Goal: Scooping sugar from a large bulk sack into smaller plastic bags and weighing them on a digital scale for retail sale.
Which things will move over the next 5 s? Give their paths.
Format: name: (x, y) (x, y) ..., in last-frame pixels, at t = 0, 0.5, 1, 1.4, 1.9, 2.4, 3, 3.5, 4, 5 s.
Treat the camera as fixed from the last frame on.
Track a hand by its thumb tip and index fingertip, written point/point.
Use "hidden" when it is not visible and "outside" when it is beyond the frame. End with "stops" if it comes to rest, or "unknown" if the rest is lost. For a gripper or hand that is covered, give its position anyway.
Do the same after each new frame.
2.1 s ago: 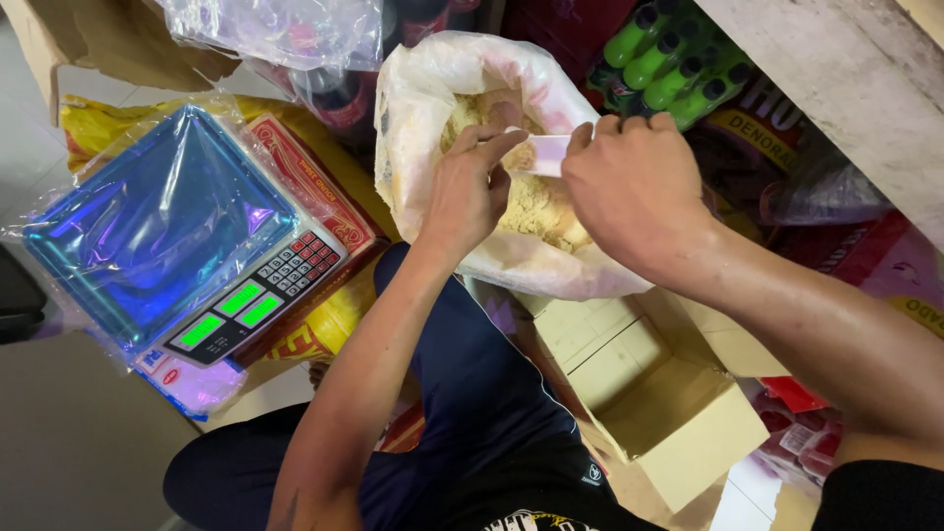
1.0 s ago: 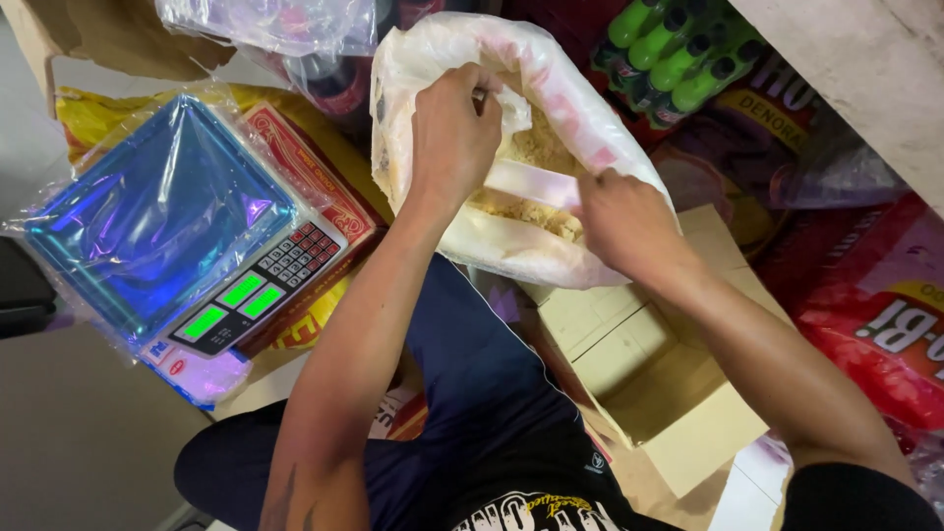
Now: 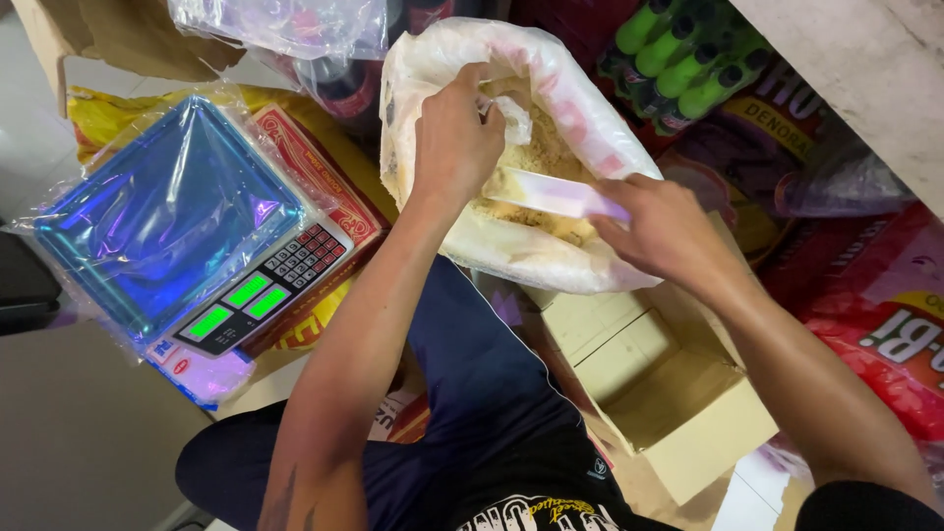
white plastic scoop: (553, 195) (597, 151) (565, 165) (564, 145) (545, 148) (545, 142) (546, 138) (624, 107) (511, 38) (521, 21)
small clear plastic bag: (512, 122) (507, 130) (508, 139) (504, 130) (508, 141) (510, 132) (509, 134) (507, 135) (498, 130) (498, 100)
left hand: (490, 116)/(488, 73) (489, 133)/(501, 81) (500, 135)/(517, 112) (494, 138)/(512, 85) (497, 140)/(511, 81) (506, 128)/(501, 109) (504, 126)/(509, 107) (489, 128)/(491, 90) (483, 118)/(483, 81) (466, 97)/(467, 91)
right hand: (601, 221)/(601, 184) (651, 187)/(651, 147) (609, 188)/(609, 159) (601, 177)/(625, 134) (605, 160)/(606, 132) (601, 154)/(591, 112) (612, 150)/(596, 115) (684, 150)/(691, 106) (529, 136)/(540, 108) (532, 94)/(533, 80)

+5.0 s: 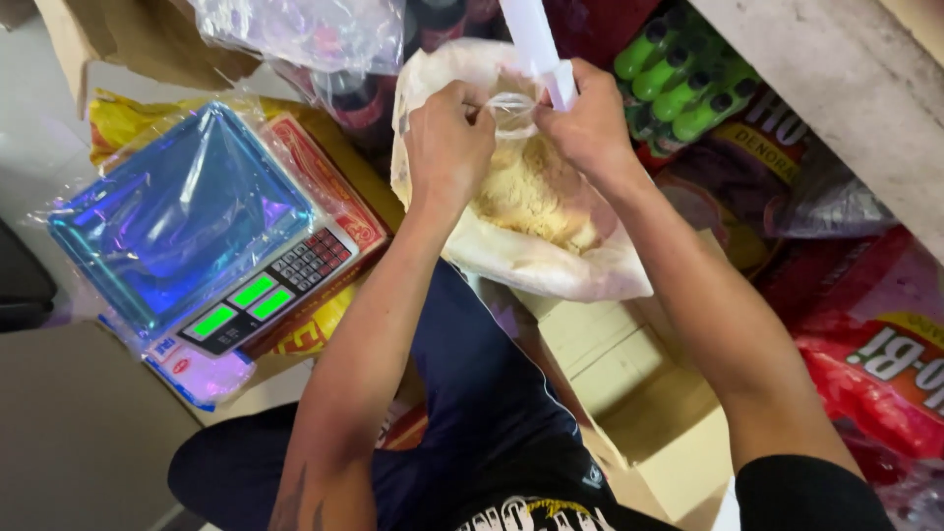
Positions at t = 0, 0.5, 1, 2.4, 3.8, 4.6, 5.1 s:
white plastic scoop: (534, 44) (604, 80) (524, 49) (609, 181) (600, 200) (591, 189) (592, 193)
small clear plastic bag: (510, 118) (514, 134) (501, 122) (525, 133) (516, 113) (524, 113) (518, 134)
left hand: (480, 114)/(482, 108) (490, 112)/(496, 111) (481, 110)/(474, 86) (505, 114)/(527, 102) (503, 56)/(497, 52) (515, 92)/(534, 70) (499, 101)/(517, 74)
right hand: (542, 113)/(544, 100) (621, 162)/(633, 140) (522, 129)/(540, 106) (656, 230)/(662, 193) (643, 241)/(647, 204) (635, 227)/(639, 190) (637, 232)/(638, 197)

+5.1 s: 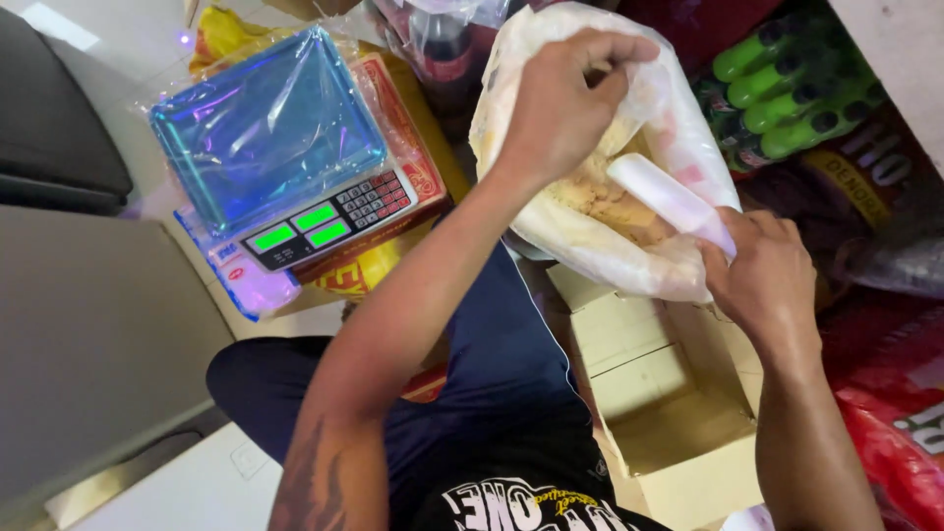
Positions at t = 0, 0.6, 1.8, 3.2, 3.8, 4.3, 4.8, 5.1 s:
white plastic scoop: (671, 199) (664, 177) (256, 17) (411, 11) (598, 148) (563, 162) (611, 180) (621, 162)
small clear plastic bag: (627, 115) (322, 116) (216, 139) (184, 123) (202, 136) (210, 141) (213, 143) (209, 136)
left hand: (618, 77)/(645, 52) (278, 54)/(274, 65) (183, 111)/(140, 58) (148, 102)/(134, 95) (105, 129)/(100, 118) (124, 130)/(121, 125) (125, 126)/(119, 123) (131, 130)/(125, 111)
right hand: (709, 248)/(719, 213) (695, 232)/(716, 195) (313, 128)/(313, 104) (468, 105)/(461, 62) (632, 167)/(648, 152) (591, 184)/(594, 166) (647, 219)/(655, 185) (652, 210)/(676, 169)

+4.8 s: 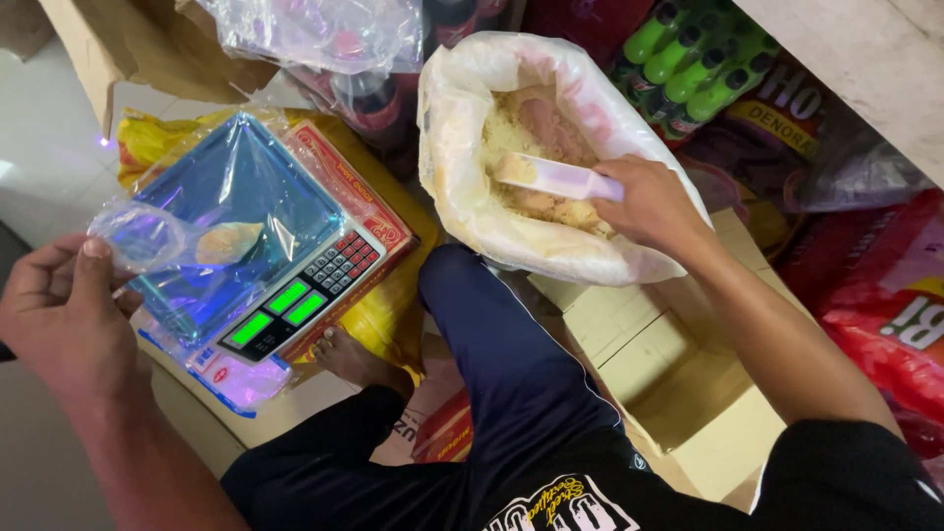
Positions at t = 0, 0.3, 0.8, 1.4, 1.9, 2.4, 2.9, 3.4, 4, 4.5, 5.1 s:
white plastic scoop: (558, 178) (562, 160) (322, 183) (201, 216) (121, 214) (60, 210) (100, 189) (504, 86) (523, 132) (532, 171) (540, 176)
small clear plastic bag: (180, 240) (175, 235) (156, 243) (133, 254) (140, 261) (143, 259) (150, 257) (137, 242) (156, 247) (160, 251) (179, 225)
left hand: (90, 247)/(83, 245) (96, 248)/(86, 233) (106, 241)/(108, 223) (111, 239)/(113, 224) (88, 230)/(80, 216) (77, 217)/(60, 206) (84, 219)/(63, 205) (68, 222)/(44, 206) (46, 248)/(25, 235) (57, 252)/(44, 242) (82, 232)/(63, 216)
right hand: (600, 204)/(597, 173) (602, 194)/(611, 155) (397, 203)/(369, 158) (265, 222)/(232, 181) (176, 168)/(186, 156) (80, 146)/(81, 139) (166, 142)/(130, 111) (575, 129)/(561, 79) (541, 136)/(561, 110) (580, 167)/(575, 153) (571, 196)/(573, 182)

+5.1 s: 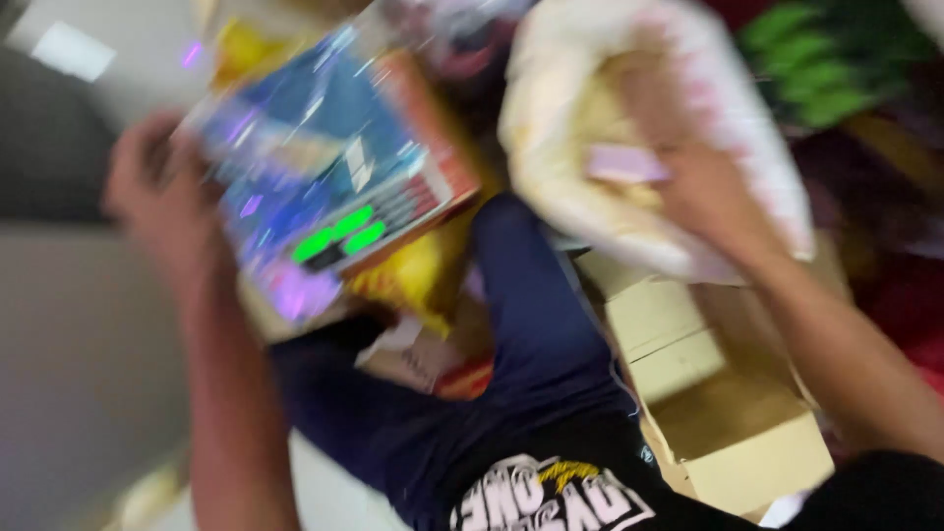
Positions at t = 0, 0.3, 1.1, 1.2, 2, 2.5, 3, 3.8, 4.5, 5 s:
white plastic scoop: (627, 162) (613, 158) (607, 167) (603, 169) (623, 172) (637, 144) (640, 152) (614, 169) (660, 160) (599, 116)
small clear plastic bag: (273, 148) (256, 144) (252, 148) (249, 150) (250, 156) (255, 144) (266, 150) (271, 160) (268, 155) (251, 162)
left hand: (188, 138)/(173, 119) (190, 134)/(179, 115) (173, 131)/(161, 110) (164, 127)/(149, 106) (171, 135)/(157, 113) (205, 128)/(193, 105) (213, 136)/(208, 127) (216, 144)/(212, 136) (210, 132)/(203, 121) (209, 136)/(214, 128)
right hand: (657, 188)/(661, 175) (646, 180)/(658, 165) (644, 189)/(645, 162) (640, 191)/(644, 163) (655, 205)/(659, 175) (666, 178)/(683, 149) (670, 187)/(686, 156) (657, 179)/(646, 152) (700, 200)/(719, 164) (646, 155)/(656, 99)

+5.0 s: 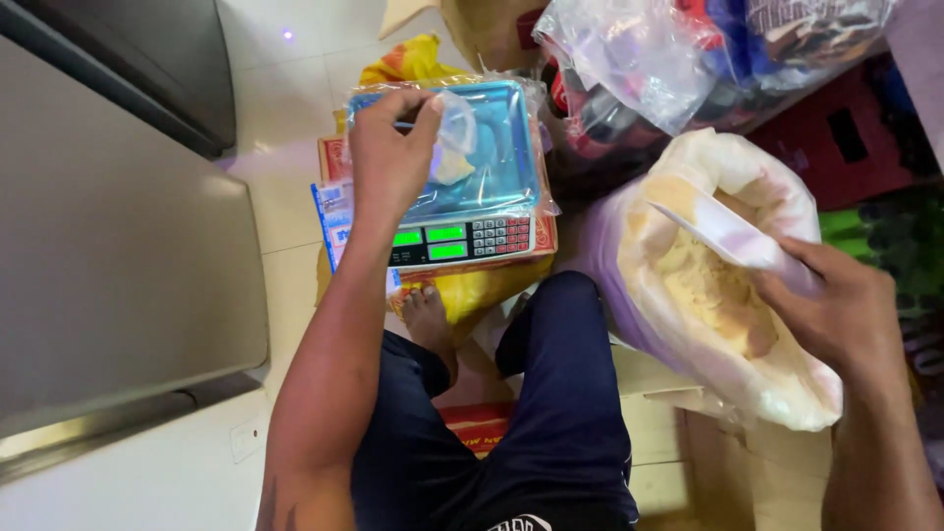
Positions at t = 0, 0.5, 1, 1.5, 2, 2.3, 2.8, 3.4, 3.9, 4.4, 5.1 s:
white plastic scoop: (730, 236) (525, 149) (492, 131) (449, 91) (447, 92) (444, 90) (490, 116) (815, 233) (768, 270) (771, 266) (721, 260)
small clear plastic bag: (451, 143) (442, 148) (441, 142) (433, 126) (434, 146) (435, 148) (447, 150) (466, 149) (456, 145) (461, 144) (443, 154)
left hand: (437, 109)/(439, 104) (431, 114)/(432, 106) (432, 110)/(441, 102) (424, 104)/(426, 97) (424, 101)/(425, 94) (425, 101)/(425, 92) (436, 105)/(432, 97) (433, 107)/(433, 101) (430, 106)/(430, 101) (422, 106)/(421, 99) (402, 113)/(402, 110)
right hand: (761, 285)/(786, 245) (581, 186)/(578, 141) (550, 143)/(540, 109) (507, 67)/(524, 75) (503, 57)/(512, 57) (512, 60)/(515, 61) (579, 116)/(566, 77) (854, 286)/(877, 252) (799, 318)/(823, 295) (793, 310)/(816, 303) (756, 288)/(755, 269)

